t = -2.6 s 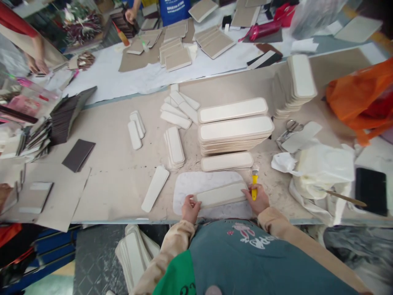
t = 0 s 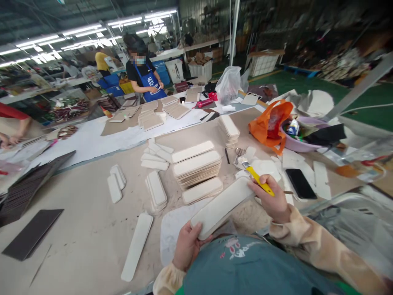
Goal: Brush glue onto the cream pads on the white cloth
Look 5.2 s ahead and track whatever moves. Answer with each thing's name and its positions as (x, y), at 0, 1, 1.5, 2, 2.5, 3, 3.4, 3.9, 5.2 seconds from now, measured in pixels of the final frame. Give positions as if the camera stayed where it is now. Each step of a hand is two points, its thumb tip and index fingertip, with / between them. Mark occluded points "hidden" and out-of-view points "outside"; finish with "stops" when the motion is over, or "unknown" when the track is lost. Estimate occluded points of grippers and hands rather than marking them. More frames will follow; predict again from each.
yellow-handled glue brush: (258, 179) (256, 184) (255, 182) (252, 186) (252, 192) (248, 191) (239, 186) (230, 177) (239, 190)
long cream pad: (222, 206) (222, 208) (218, 213) (215, 214) (216, 214) (212, 211) (209, 201) (204, 188) (201, 190)
left hand: (202, 223)/(202, 214) (203, 227)/(203, 216) (202, 232)/(198, 215) (199, 230)/(195, 213) (196, 230)/(194, 215) (190, 223)/(190, 215) (190, 210)/(189, 210) (188, 196)/(186, 199) unknown
right hand: (250, 186)/(262, 185) (248, 190)/(261, 189) (247, 191)/(259, 190) (244, 196)/(256, 194) (243, 199)/(256, 197) (240, 199)/(251, 196) (232, 190)/(240, 190) (224, 179)/(230, 180) (234, 193)/(239, 195)

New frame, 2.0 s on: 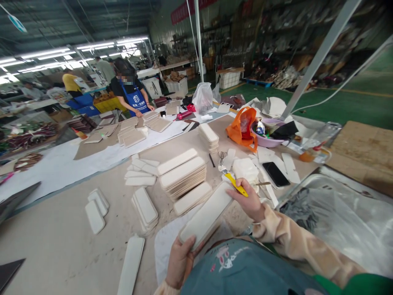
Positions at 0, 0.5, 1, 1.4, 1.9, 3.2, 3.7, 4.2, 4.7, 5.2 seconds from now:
yellow-handled glue brush: (234, 182) (234, 187) (232, 188) (226, 185) (217, 179) (227, 190) (212, 226) (190, 248) (202, 236) (222, 218)
long cream pad: (206, 216) (207, 216) (203, 214) (200, 206) (195, 194) (192, 197) stops
left hand: (193, 236)/(188, 221) (190, 236)/(187, 222) (184, 231)/(184, 223) (183, 219)/(182, 220) (180, 206)/(178, 210) unknown
right hand: (229, 192)/(239, 188) (228, 195)/(239, 191) (227, 196)/(236, 192) (219, 191)/(227, 189) (211, 181)/(218, 182) (222, 193)/(227, 194) (216, 228)/(213, 227) (193, 249)/(191, 251) (202, 237)/(200, 238) (221, 219)/(220, 219)

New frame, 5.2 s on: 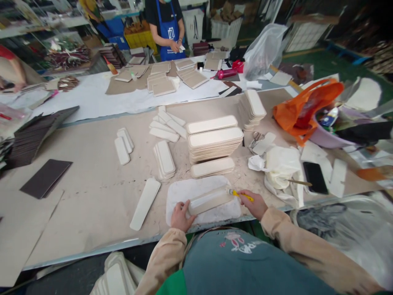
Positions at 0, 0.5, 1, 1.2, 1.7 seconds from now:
yellow-handled glue brush: (240, 195) (207, 209) (233, 200) (244, 197) (237, 194)
right hand: (240, 196)/(237, 195) (208, 211)/(205, 211) (234, 201)/(230, 201) (245, 198)/(241, 197) (239, 194)/(235, 194)

